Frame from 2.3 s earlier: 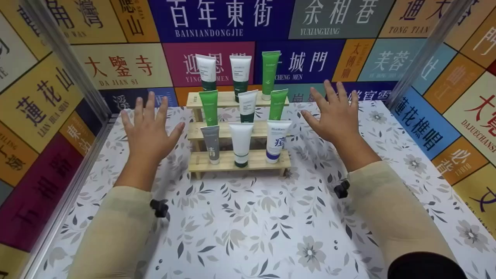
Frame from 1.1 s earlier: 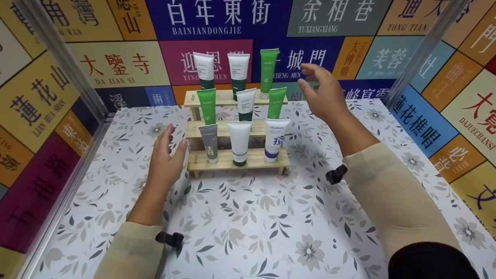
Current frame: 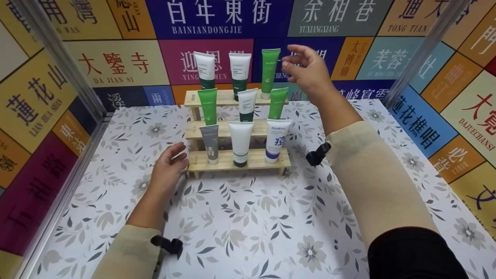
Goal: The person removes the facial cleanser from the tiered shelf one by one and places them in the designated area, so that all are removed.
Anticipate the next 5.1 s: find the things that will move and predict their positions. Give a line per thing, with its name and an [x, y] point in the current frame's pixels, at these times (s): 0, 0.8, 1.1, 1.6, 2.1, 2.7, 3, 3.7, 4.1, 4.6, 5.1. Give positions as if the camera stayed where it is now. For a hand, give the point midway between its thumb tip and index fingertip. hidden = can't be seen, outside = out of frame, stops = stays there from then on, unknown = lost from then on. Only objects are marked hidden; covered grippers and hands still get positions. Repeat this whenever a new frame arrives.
green tube with white cap: [270, 71] [269, 70] [271, 71] [297, 72] [314, 88] [315, 112] [312, 119] [305, 132] [304, 135] [303, 138] [305, 139]
right hand: [290, 53] [281, 52] [284, 54] [310, 53] [328, 70] [328, 94] [325, 99] [316, 112] [314, 115] [310, 119] [314, 120]

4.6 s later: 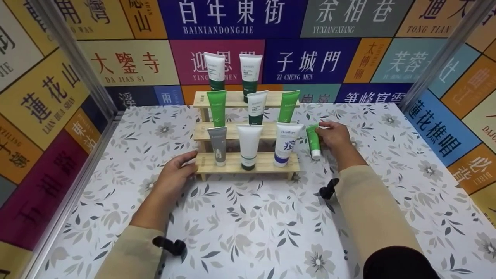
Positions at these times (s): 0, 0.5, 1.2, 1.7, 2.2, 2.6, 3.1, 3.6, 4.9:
right hand: [321, 123] [325, 124] [330, 120] [326, 111] [320, 101] [315, 92] [306, 74] [289, 61] [263, 60]

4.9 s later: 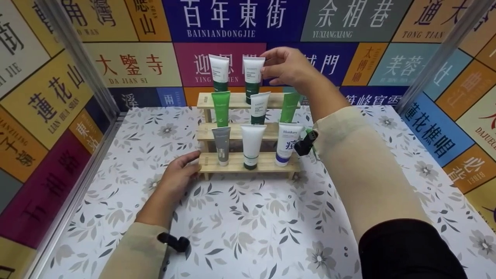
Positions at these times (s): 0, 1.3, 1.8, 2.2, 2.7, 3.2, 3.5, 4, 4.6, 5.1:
white and dark green tube: [253, 78] [284, 79] [300, 79] [317, 83] [332, 106] [341, 122] [341, 131] [335, 140] [333, 142] [332, 143]
right hand: [265, 63] [295, 63] [312, 63] [331, 66] [347, 87] [353, 103] [352, 112] [344, 121] [341, 124] [341, 126]

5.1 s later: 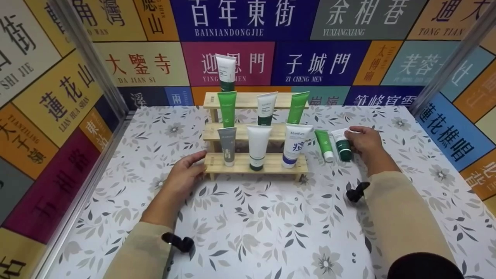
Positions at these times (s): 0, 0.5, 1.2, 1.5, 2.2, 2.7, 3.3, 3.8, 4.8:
right hand: [351, 127] [354, 129] [353, 125] [350, 120] [338, 98] [323, 89] [297, 76] [271, 65] [245, 52]

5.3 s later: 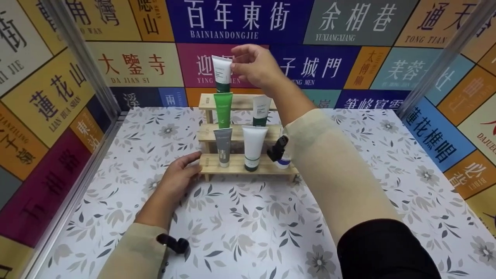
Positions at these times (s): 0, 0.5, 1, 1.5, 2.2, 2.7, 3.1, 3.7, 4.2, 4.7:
white and dark green tube: [222, 78] [224, 79] [246, 69] [293, 65] [339, 97] [352, 110] [362, 121] [363, 140] [357, 143] [354, 146]
right hand: [236, 57] [235, 58] [260, 46] [311, 44] [356, 77] [369, 89] [378, 101] [376, 118] [368, 122] [361, 126]

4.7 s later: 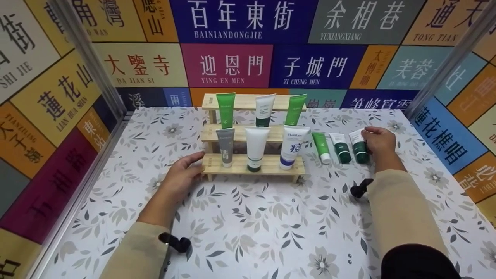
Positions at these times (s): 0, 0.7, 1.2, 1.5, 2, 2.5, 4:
right hand: [367, 126] [371, 129] [372, 130] [374, 129] [364, 117] [345, 111] [314, 100]

